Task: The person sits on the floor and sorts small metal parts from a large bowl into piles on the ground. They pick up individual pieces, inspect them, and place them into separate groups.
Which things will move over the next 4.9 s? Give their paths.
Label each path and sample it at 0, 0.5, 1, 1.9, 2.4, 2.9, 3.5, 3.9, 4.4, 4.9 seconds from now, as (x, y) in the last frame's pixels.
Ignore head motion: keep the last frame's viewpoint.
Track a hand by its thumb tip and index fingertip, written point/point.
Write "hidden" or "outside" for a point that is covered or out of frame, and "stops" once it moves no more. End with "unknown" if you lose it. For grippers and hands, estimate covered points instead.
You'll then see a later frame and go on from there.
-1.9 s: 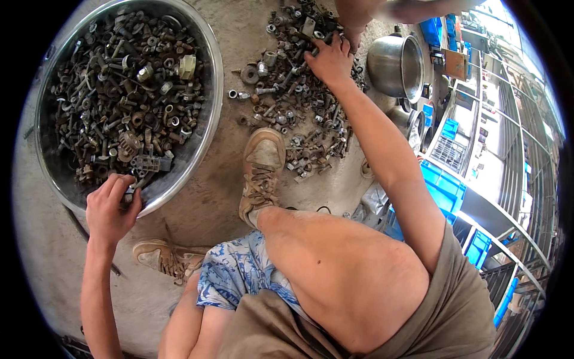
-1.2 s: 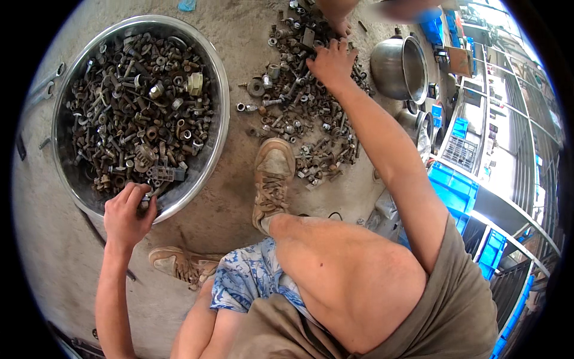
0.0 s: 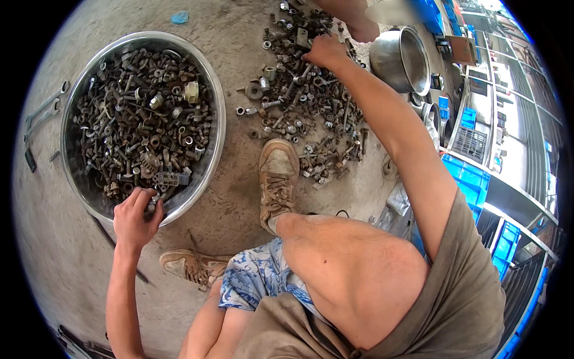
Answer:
dull hexagonal lug nut: hidden hidden (287, 58) (214, 97) (191, 130) (173, 142) (166, 154) (166, 169) (170, 171) (172, 178)
right hand: (304, 56)/(316, 47) (302, 54)/(314, 42) (285, 62)/(292, 48) (215, 97)/(209, 84) (199, 145)/(181, 120) (188, 152)/(155, 114) (177, 172)/(139, 110) (177, 187)/(131, 144) (177, 191)/(134, 154) (176, 192)/(130, 172)

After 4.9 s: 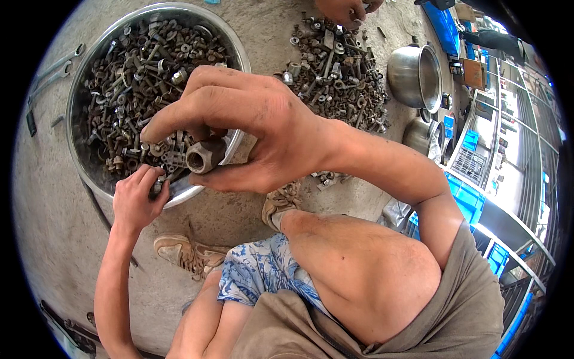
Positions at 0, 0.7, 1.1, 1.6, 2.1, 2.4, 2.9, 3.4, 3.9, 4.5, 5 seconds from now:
handful of metal nuts: (157, 186) (146, 192) (201, 232) (149, 244) (138, 250) (140, 255) (135, 235) (144, 218) (144, 206) (158, 196) (161, 197)
dull hexagonal lug nut: (205, 156) (177, 141) (185, 165) (168, 195) (159, 218) (150, 224) (159, 207) (163, 206) (161, 191) (173, 184) (175, 188)
left hand: (162, 185)/(156, 178) (160, 184)/(158, 178) (218, 226)/(219, 223) (143, 239)/(153, 231) (146, 230)/(145, 210) (130, 236)/(138, 202) (145, 241)/(137, 190) (172, 215)/(153, 190) (164, 202)/(153, 169) (182, 190)/(167, 169) (188, 188)/(170, 177)
right hand: (203, 173)/(160, 141) (193, 130)/(158, 108) (203, 163)/(161, 141) (186, 206)/(152, 182) (174, 222)/(139, 223) (172, 224)/(138, 220) (180, 204)/(144, 195) (186, 216)/(155, 193) (184, 198)/(160, 168) (293, 69)/(287, 69) (297, 56)/(298, 37)

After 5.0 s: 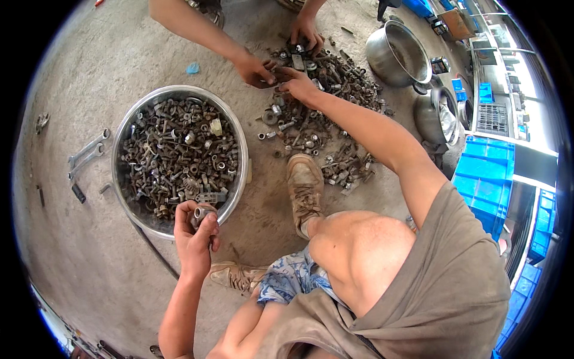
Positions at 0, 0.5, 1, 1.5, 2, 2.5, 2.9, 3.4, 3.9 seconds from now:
handful of metal nuts: (195, 223) (194, 221) (190, 226) (186, 229) (194, 229) (227, 234) (236, 234) (225, 223) (230, 232)
dull hexagonal lug nut: (204, 215) (201, 212) (200, 215) (198, 220) (205, 222) (239, 229) (248, 230) (236, 219) (241, 228)
shiny chrome lug nut: hidden (276, 88) (236, 171) (224, 197) (281, 149) hidden hidden hidden hidden
left hand: (212, 212)/(200, 208) (209, 212)/(198, 207) (213, 219)/(193, 208) (219, 226)/(190, 207) (220, 225)/(199, 210) (250, 236)/(235, 221) (255, 239)/(246, 225) (245, 227)/(235, 215) (249, 234)/(238, 223)
right hand: (279, 87)/(274, 71) (276, 94)/(271, 86) (243, 174)/(226, 166) (237, 207)/(210, 188) (288, 154)/(273, 151) (353, 105)/(347, 102) (338, 116)/(339, 110) (332, 121)/(334, 109) (444, 98)/(448, 96)

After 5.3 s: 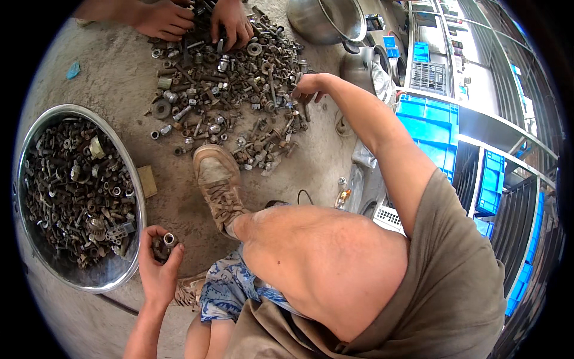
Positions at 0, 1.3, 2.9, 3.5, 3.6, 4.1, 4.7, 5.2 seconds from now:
handful of metal nuts: (161, 249) (181, 263) (147, 323) (165, 331) (173, 338) outside hidden hidden
dull hexagonal lug nut: (170, 240) (183, 256) hidden hidden hidden hidden hidden hidden
long L-shaped steel bar: (115, 303) (115, 303) (115, 303) (87, 295) (86, 276) (87, 255) hidden hidden
left hand: (179, 247)/(167, 235) (192, 265)/(177, 250) (140, 315)/(143, 312) (158, 331)/(160, 327) (163, 337)/(164, 333) outside unknown
right hand: (292, 98)/(295, 99) (239, 133)/(248, 127) (158, 328)/(146, 317) (140, 334)/(142, 325) (134, 315)/(141, 308) (137, 304)/(148, 303) unknown

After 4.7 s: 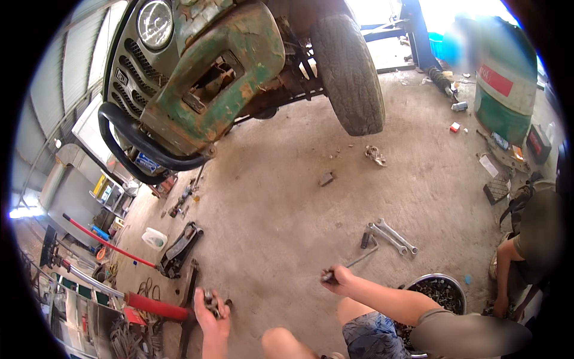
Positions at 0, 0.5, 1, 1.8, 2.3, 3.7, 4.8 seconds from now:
handful of metal nuts: (213, 306) (248, 273) (268, 252) (274, 276) (265, 278) (230, 231) (252, 271)
gold smartphone: hidden hidden (350, 324) (367, 344) (361, 328) (283, 229) (320, 290)
left hand: (197, 287)/(206, 290) (241, 263)/(245, 269) (270, 242)/(273, 246) (278, 266)/(282, 270) (270, 269)/(273, 272) (230, 219)/(235, 222) (250, 258)/(255, 264)
right hand: (328, 270)/(323, 271) (336, 272)/(341, 272) (356, 288)/(359, 291) (376, 340)/(376, 331) (356, 335)/(352, 328) (302, 236)/(304, 201) (326, 306)/(319, 291)

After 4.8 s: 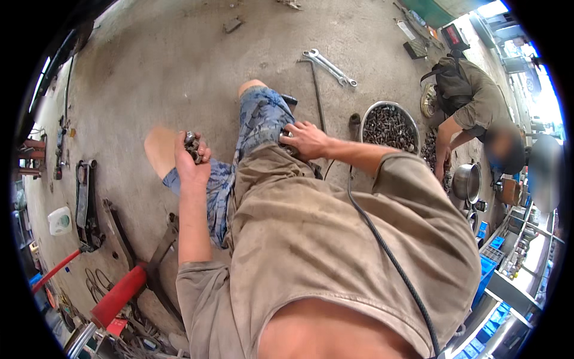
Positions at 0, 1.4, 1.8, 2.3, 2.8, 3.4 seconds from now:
handful of metal nuts: (193, 149) (228, 176) (226, 183) (218, 187) (83, 243) (134, 183)
long L-shaped steel bar: (318, 101) (318, 101) (318, 101) (315, 106) (319, 91) (297, 45)
left hand: (183, 132)/(193, 135) (219, 160)/(225, 163) (216, 169)/(221, 171) (211, 170)/(218, 173) (77, 237)/(81, 220) (125, 182)/(129, 178)
right hand: (297, 153)/(280, 139) (270, 151)/(265, 146) (269, 137)/(263, 135) (317, 150)/(327, 147) (325, 140)/(325, 140) (308, 64)/(308, 68)

